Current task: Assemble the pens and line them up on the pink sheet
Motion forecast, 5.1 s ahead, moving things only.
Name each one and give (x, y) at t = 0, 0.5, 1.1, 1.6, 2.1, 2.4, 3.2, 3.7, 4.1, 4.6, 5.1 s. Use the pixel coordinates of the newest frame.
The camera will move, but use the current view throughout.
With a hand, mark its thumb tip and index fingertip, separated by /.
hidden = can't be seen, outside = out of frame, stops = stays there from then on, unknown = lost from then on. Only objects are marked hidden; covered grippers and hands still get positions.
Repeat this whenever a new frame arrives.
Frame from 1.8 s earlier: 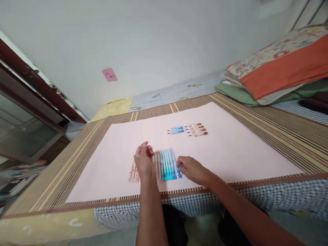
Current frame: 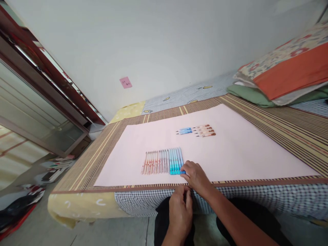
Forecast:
blue pen with shaped top: (182, 160) (178, 155) (174, 149) (174, 149) (174, 149) (174, 149) (174, 149) (174, 149) hidden hidden hidden
pale blue pen front section: hidden hidden (182, 132) (184, 136) (176, 138) (166, 137) (172, 138) (177, 137) (178, 137) (177, 137) (184, 137)
white pen refill: hidden hidden hidden (180, 137) (180, 137) (180, 137) (181, 138) (190, 132) (191, 132) (190, 133) (191, 136)
left hand: (188, 190)/(192, 194) (180, 144)/(183, 147) (159, 140)/(159, 141) (160, 140)/(160, 140) (174, 135)/(173, 139) (164, 140)/(164, 140) (169, 140)/(168, 140) (173, 139)/(173, 139) (174, 138)/(174, 139) (176, 135)/(177, 138) (187, 135)/(188, 139)
right hand: (182, 174)/(181, 173) (204, 141)/(203, 141) (187, 132)/(185, 134) (189, 134)/(188, 136) (178, 137)/(176, 139) (192, 131)/(191, 133) (186, 137)/(184, 138) (190, 132)/(190, 134) (190, 133)/(190, 135) (189, 133)/(190, 137) (189, 127)/(187, 134)

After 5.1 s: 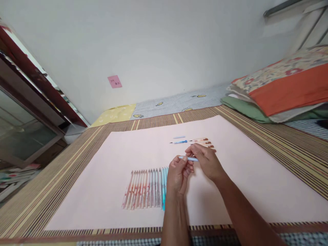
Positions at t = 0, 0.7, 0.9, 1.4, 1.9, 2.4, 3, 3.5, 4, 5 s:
blue pen barrel with shaped top: (178, 155) (178, 155) (180, 156) (183, 158) (191, 149) (210, 139) (215, 137) (205, 142) stops
pale blue pen front section: (183, 158) (180, 154) (182, 156) (178, 154) (174, 154) (181, 154) (182, 155) (184, 153) stops
white pen refill: (194, 159) (191, 149) (192, 153) (186, 147) (181, 143) (191, 147) (195, 147) hidden hidden hidden
left hand: (188, 156)/(188, 160) (175, 155)/(175, 156) (182, 155)/(182, 158) (173, 156)/(173, 157) (177, 156)/(172, 154) (181, 156)/(178, 154) (182, 156)/(180, 155) (180, 154)/(181, 160) (181, 154)/(181, 159) (190, 156)/(185, 154)
right hand: (191, 145)/(187, 153) (213, 135)/(191, 139) (195, 139)/(184, 141) (188, 156)/(185, 158) (190, 149)/(191, 148) (208, 140)/(206, 139) (208, 138)/(205, 137) (198, 146)/(195, 143) (196, 147)/(193, 145) (193, 144)/(195, 149)

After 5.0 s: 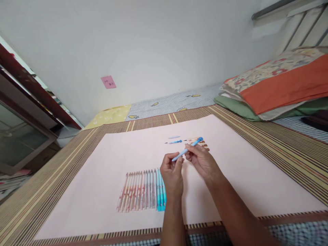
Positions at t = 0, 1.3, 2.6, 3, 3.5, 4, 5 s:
blue pen barrel with shaped top: (195, 143) (191, 144) (184, 147) (181, 151) (184, 149) (185, 153) (182, 187)
pale blue pen front section: (179, 156) (174, 156) (165, 156) (162, 155) (163, 155) (162, 156) (174, 167)
left hand: (183, 156)/(179, 155) (176, 155)/(175, 156) (169, 154)/(169, 156) (162, 154)/(163, 156) (163, 153)/(164, 155) (163, 153)/(165, 156) (147, 155)/(149, 156)
right hand: (185, 144)/(188, 149) (186, 145)/(182, 147) (176, 148)/(174, 151) (191, 139)/(175, 147) (200, 138)/(177, 147) (195, 142)/(177, 149) (176, 178)/(180, 179)

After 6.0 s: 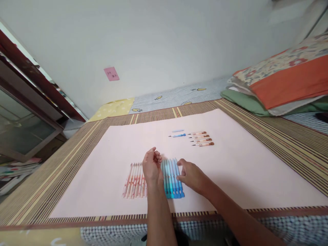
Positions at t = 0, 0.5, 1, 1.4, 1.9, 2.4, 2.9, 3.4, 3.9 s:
pale blue pen front section: (178, 131) (178, 131) (178, 131) (178, 131) (178, 131) (178, 131) (178, 131) (173, 138) (168, 149)
left hand: (155, 149)/(155, 148) (153, 148)/(154, 148) (156, 148)/(156, 148) (157, 148)/(157, 148) (158, 148)/(158, 148) (157, 148)/(158, 148) (157, 148)/(158, 147) (162, 145)/(163, 146) (164, 144)/(164, 150)
right hand: (180, 178)/(177, 167) (189, 196)/(186, 191) (184, 198)/(181, 198) (184, 198)/(181, 198) (186, 179)/(182, 180) (183, 180)/(176, 176) (190, 157)/(186, 155) unknown

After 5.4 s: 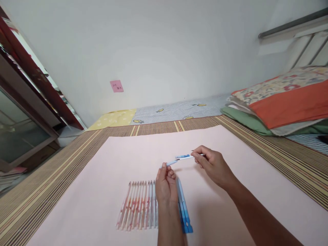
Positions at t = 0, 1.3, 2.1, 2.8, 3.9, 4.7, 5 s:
blue pen barrel with shaped top: (183, 156) (183, 156) (182, 158) (217, 161) (212, 163) (219, 161) (220, 162)
pale blue pen front section: (171, 163) (178, 164) (165, 160) (182, 164) (193, 166) (198, 166) (200, 166)
white pen refill: (187, 158) (191, 159) (170, 153) (191, 159) hidden hidden hidden
left hand: (165, 163)/(165, 166) (178, 164)/(177, 162) (160, 165)/(161, 166) (175, 164)/(175, 167) (184, 163)/(184, 171) (200, 173)/(193, 162) (195, 168)/(192, 170)
right hand: (193, 153)/(194, 159) (194, 153)/(190, 158) (184, 158)/(184, 159) (216, 162)/(218, 160) (208, 164)/(206, 161) (208, 161)/(207, 167) (206, 161)/(208, 169)

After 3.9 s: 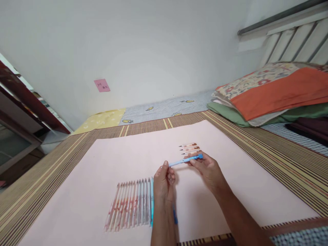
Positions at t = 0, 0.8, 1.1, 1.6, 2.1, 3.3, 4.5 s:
blue pen barrel with shaped top: (194, 158) (201, 156) (201, 156) (200, 155) (198, 156) (192, 159) (189, 174)
pale blue pen front section: (175, 163) (179, 163) (181, 163) (179, 165) (179, 166) (171, 162) (167, 164)
left hand: (168, 161)/(170, 168) (183, 169)/(177, 159) (178, 164)/(176, 166) (182, 166)/(179, 167) (184, 165)/(181, 165) (171, 161)/(173, 162) (166, 160)/(167, 168)
right hand: (189, 160)/(189, 156) (189, 156)/(190, 162) (188, 157)/(191, 164) (188, 157)/(192, 166) (190, 156)/(191, 165) (203, 153)/(181, 159) (194, 159)/(183, 168)

